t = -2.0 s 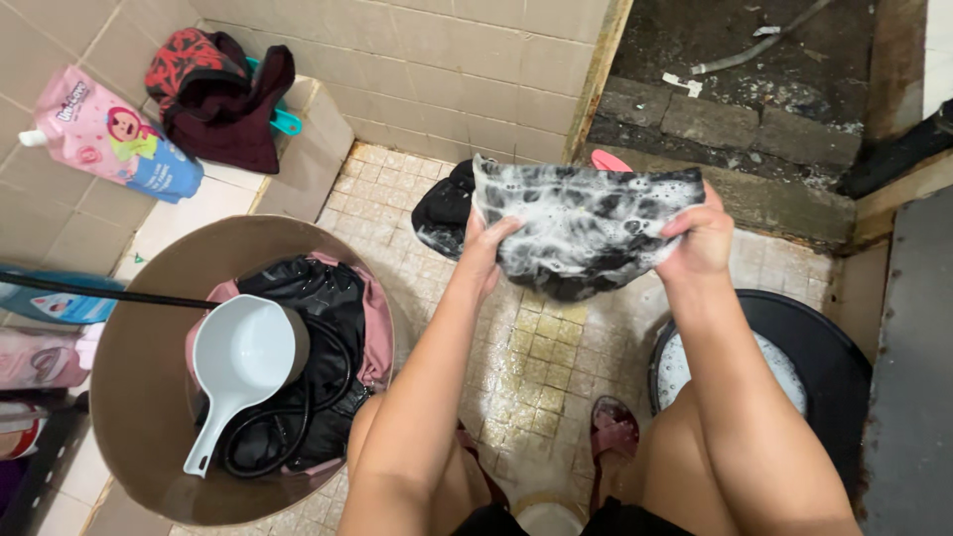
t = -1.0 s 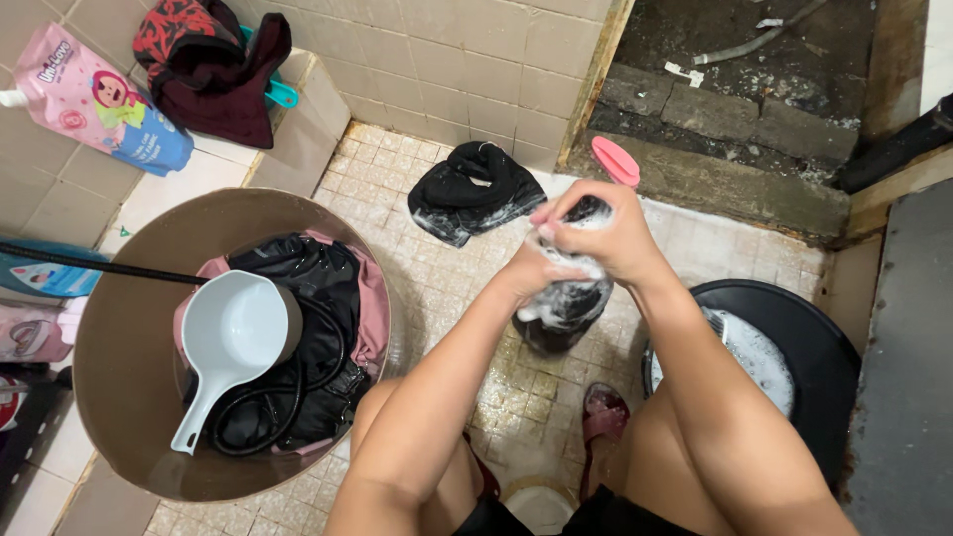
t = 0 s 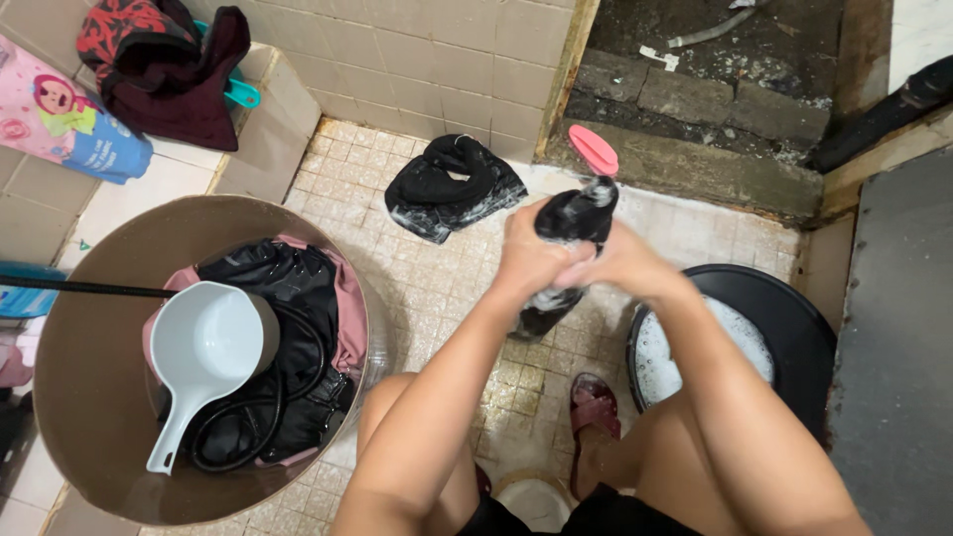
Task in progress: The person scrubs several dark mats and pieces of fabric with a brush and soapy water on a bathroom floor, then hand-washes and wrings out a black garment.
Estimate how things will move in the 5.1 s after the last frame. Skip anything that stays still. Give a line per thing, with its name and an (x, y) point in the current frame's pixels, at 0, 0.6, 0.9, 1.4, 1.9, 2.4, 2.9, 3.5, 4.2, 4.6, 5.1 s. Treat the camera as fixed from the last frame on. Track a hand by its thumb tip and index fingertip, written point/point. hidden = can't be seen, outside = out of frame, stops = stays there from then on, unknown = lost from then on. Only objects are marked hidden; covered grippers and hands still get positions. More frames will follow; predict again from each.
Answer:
long black garment: (566, 246) (579, 236) (578, 246) (604, 193) (568, 208) (580, 209) (582, 205) (558, 151) (550, 168) (579, 166) (559, 152)
left hand: (593, 245)/(580, 206) (601, 246)/(595, 202) (603, 242)/(596, 206) (619, 288)/(582, 202) (591, 287)/(589, 237) (607, 286)/(590, 237) (600, 277)/(588, 235) (587, 240)/(570, 187) (576, 227)/(569, 185) (596, 257)/(573, 185) (567, 286)/(568, 228)
right hand: (562, 280)/(557, 219) (571, 277)/(557, 256) (577, 276)/(561, 246) (580, 226)/(574, 193) (554, 249)/(552, 196) (574, 250)/(559, 192) (575, 244)/(560, 198) (538, 286)/(531, 240) (551, 278)/(530, 255) (563, 242)/(548, 217) (545, 234)/(537, 182)

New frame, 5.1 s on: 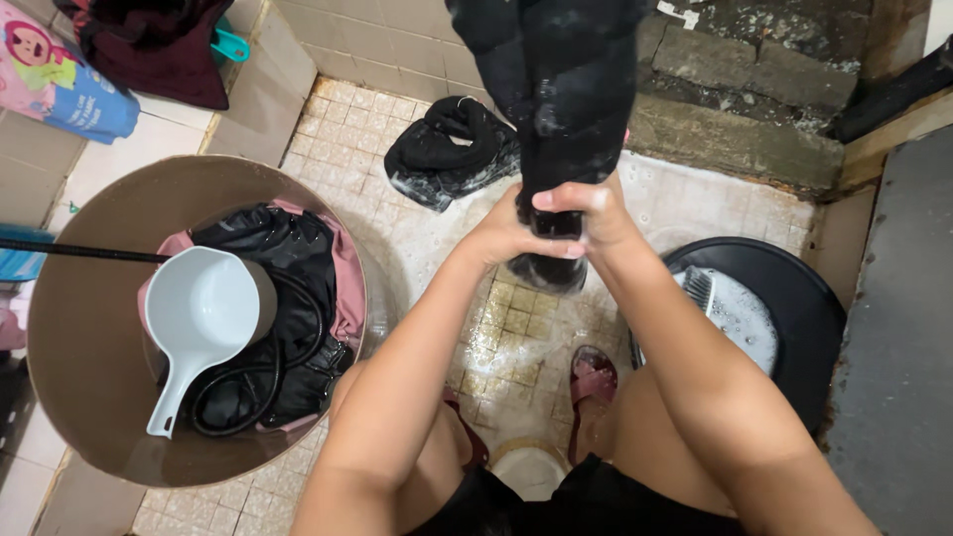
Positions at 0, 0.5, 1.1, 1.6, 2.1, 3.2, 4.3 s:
long black garment: (569, 112) (545, 133) (544, 106) (535, 117) (537, 130) (555, 135) (567, 136)
left hand: (573, 254)/(575, 194) (576, 249)/(568, 200) (584, 196)/(569, 173) (580, 194)/(568, 152) (588, 192)/(584, 140) (563, 257)/(546, 210) (584, 207)/(577, 176)
right hand: (552, 199)/(545, 144) (522, 185)/(534, 141) (552, 229)/(558, 144) (539, 239)/(530, 192) (545, 235)/(533, 187) (516, 187)/(533, 135) (552, 252)/(538, 215)

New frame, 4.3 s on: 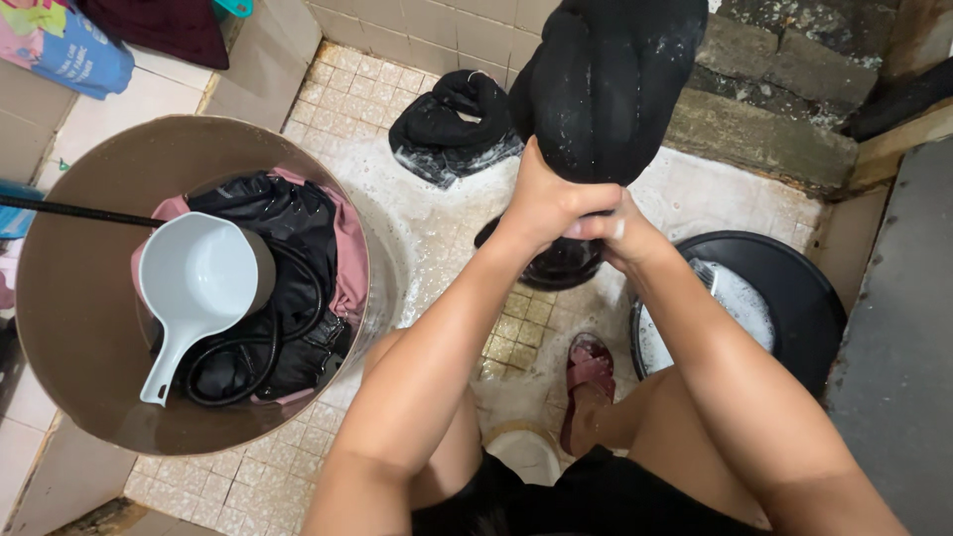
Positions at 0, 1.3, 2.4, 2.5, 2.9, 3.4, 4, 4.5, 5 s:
long black garment: (600, 112) (595, 113) (566, 105) (570, 97) (578, 93) (585, 107) (547, 95) (533, 112) (559, 107)
left hand: (614, 186)/(609, 153) (620, 241)/(615, 175) (604, 171)/(596, 163) (609, 168)/(599, 157) (612, 168)/(607, 151) (609, 173)/(607, 168) (603, 144)/(596, 132) (594, 148)/(591, 141) (607, 178)/(603, 161)
right hand: (573, 233)/(560, 194) (583, 179)/(594, 94) (551, 239)/(549, 197) (555, 238)/(551, 191) (559, 230)/(547, 201) (547, 231)/(543, 218) (545, 256)/(620, 175) (542, 223)/(567, 169) (563, 249)/(558, 235)

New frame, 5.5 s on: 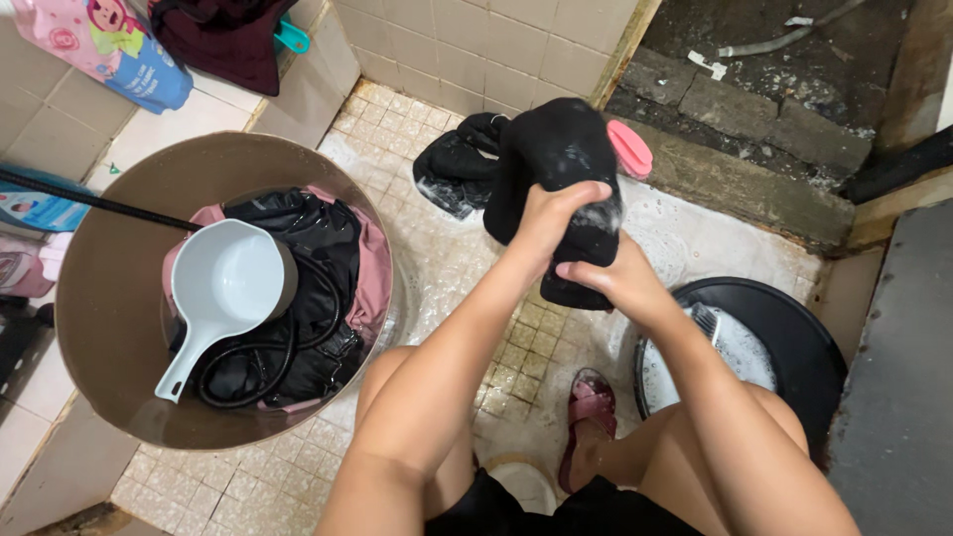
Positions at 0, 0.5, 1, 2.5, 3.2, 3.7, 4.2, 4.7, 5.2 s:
long black garment: (558, 164) (550, 195) (554, 205) (560, 198) (537, 202) (553, 205) (548, 211) (553, 206) (575, 215)
left hand: (600, 189)/(602, 184) (578, 174)/(593, 180) (589, 173)/(606, 188) (541, 157)/(559, 176) (527, 159)/(549, 176) (540, 167)/(559, 186) (537, 171)/(558, 195) (540, 167)/(559, 192) (562, 174)/(581, 192)
right hand: (566, 270)/(573, 236) (577, 245)/(604, 199) (591, 227)/(601, 204) (553, 232)/(577, 160) (545, 232)/(558, 167) (553, 233)/(569, 172) (550, 241)/(565, 179) (552, 238)/(570, 179) (566, 241)/(592, 187)

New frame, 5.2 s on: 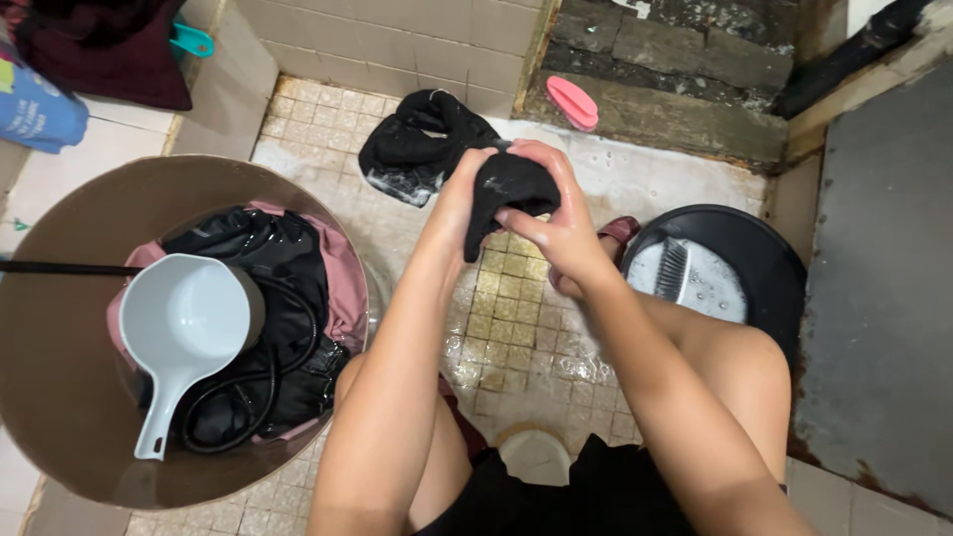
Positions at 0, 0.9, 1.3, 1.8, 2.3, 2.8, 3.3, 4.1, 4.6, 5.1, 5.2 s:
long black garment: (508, 191) (470, 215) (473, 208) (464, 195) (442, 198) (431, 193) (430, 198) (502, 207) (482, 231) (493, 230) (492, 224)
black cloth with white loop: (420, 144) (420, 144) (420, 144) (420, 144) (420, 144) (420, 144) (420, 144) (420, 144) (420, 144) (420, 144) (458, 43)
left hand: (487, 149)/(511, 165) (447, 171)/(471, 190) (445, 162)/(469, 187) (436, 146)/(464, 160) (416, 150)/(434, 142) (415, 151)/(430, 141) (414, 149)/(433, 141) (494, 189)/(495, 184) (549, 309)/(518, 292) (458, 155)/(429, 110) (450, 151)/(440, 135)
right hand: (503, 219)/(518, 158) (472, 239)/(480, 185) (470, 235)/(481, 173) (466, 222)/(473, 157) (452, 236)/(451, 157) (452, 238)/(448, 155) (453, 239)/(452, 154) (625, 176)/(639, 138) (598, 210)/(620, 208) (517, 252)/(531, 231) (515, 255)/(527, 227)

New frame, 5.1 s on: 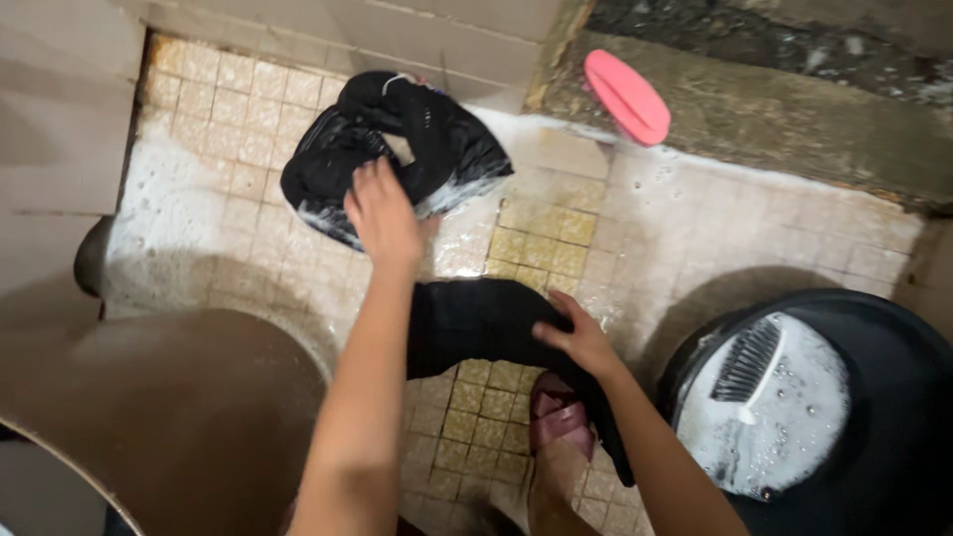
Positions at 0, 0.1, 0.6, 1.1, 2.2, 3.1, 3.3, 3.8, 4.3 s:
long black garment: (499, 320) (497, 317) (508, 303) (508, 303) (429, 373) (493, 422) (476, 430) (521, 408) (521, 408)
black cloth with white loop: (390, 156) (401, 154) (482, 195) (781, 209) (312, 203) (562, 274) (428, 300) (507, 250) (672, 228)
left hand: (435, 215)/(379, 155) (424, 198)/(404, 176) (536, 200)/(508, 168) (841, 284)/(840, 281) (539, 380)/(517, 355) (604, 449)/(583, 428) (576, 405)/(557, 387) (467, 317)/(456, 304) (400, 247)/(378, 228)
right hand: (534, 338)/(550, 293) (532, 351)/(545, 295) (512, 290)/(579, 195) (863, 276)/(885, 241) (337, 222)/(356, 189) (538, 289)/(567, 265) (409, 312)/(425, 271) (563, 261)/(583, 214) (640, 223)/(679, 194)

